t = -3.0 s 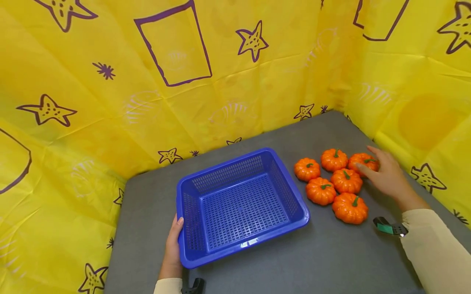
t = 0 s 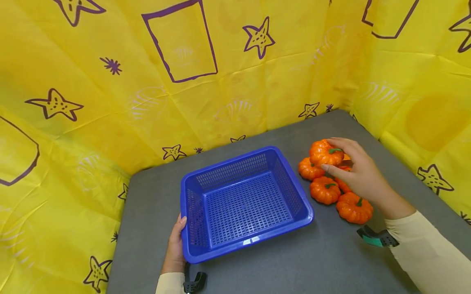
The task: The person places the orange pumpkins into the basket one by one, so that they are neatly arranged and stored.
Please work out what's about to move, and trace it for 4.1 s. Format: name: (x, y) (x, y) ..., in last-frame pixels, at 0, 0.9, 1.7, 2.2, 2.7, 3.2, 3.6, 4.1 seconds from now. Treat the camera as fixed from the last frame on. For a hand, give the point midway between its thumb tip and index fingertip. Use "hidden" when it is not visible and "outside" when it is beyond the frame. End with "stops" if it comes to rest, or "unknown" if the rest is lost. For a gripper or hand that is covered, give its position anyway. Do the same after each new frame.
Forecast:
small orange pumpkin: (326, 154) (296, 162) (271, 173) (259, 176) (243, 180) (233, 179) (224, 181) (213, 188)
right hand: (325, 155) (294, 162) (267, 174) (254, 179) (237, 182) (226, 181) (217, 183) (206, 189)

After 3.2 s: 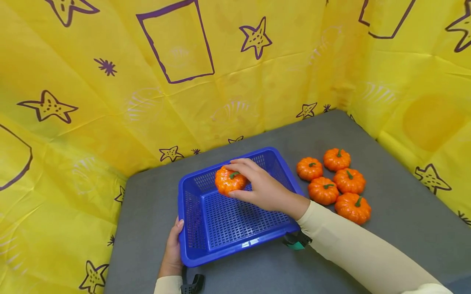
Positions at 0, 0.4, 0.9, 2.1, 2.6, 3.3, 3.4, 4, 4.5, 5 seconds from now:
small orange pumpkin: (231, 180) (222, 183) (210, 190) (206, 196) (211, 202) stops
right hand: (224, 183) (215, 185) (203, 191) (198, 198) (204, 205) (205, 205) (205, 204) (206, 196) (206, 184) (207, 173)

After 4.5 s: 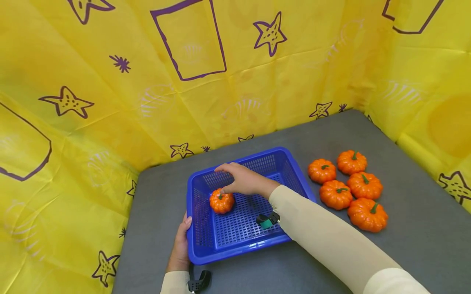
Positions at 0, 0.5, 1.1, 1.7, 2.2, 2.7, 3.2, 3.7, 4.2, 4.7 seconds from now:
right hand: (214, 182) (216, 172) (224, 162) (240, 156) (255, 152) (269, 151) (287, 147) (305, 144) (325, 142) (341, 142)

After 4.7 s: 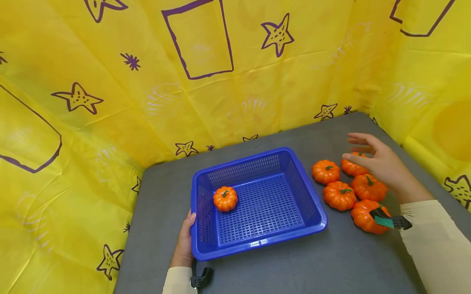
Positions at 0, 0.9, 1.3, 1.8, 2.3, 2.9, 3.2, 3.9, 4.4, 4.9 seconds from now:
small orange pumpkin: (355, 164) (355, 164) (355, 164) (356, 164) (356, 164) (357, 160) (356, 157) (343, 152) (332, 154) (317, 158)
right hand: (346, 143) (360, 151) (358, 156) (357, 161) (357, 160) (360, 156) (359, 153) (346, 150) (335, 152) (321, 158)

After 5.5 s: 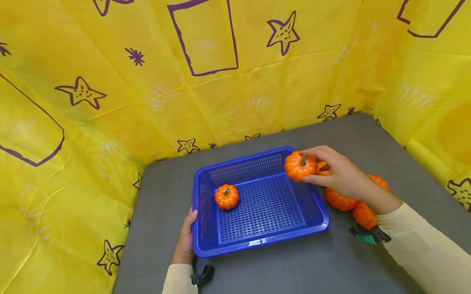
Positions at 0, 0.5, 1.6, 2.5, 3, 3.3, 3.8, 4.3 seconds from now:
small orange pumpkin: (300, 167) (285, 176) (247, 204) (227, 225) (223, 229) stops
right hand: (301, 167) (285, 177) (244, 206) (223, 228) (219, 231) stops

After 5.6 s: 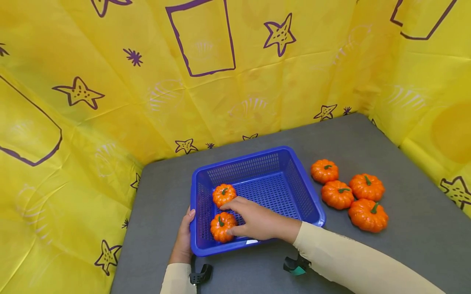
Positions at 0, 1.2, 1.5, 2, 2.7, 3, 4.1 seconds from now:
right hand: (221, 222) (247, 196) (257, 191) (274, 182) (295, 173) (305, 170) (352, 165)

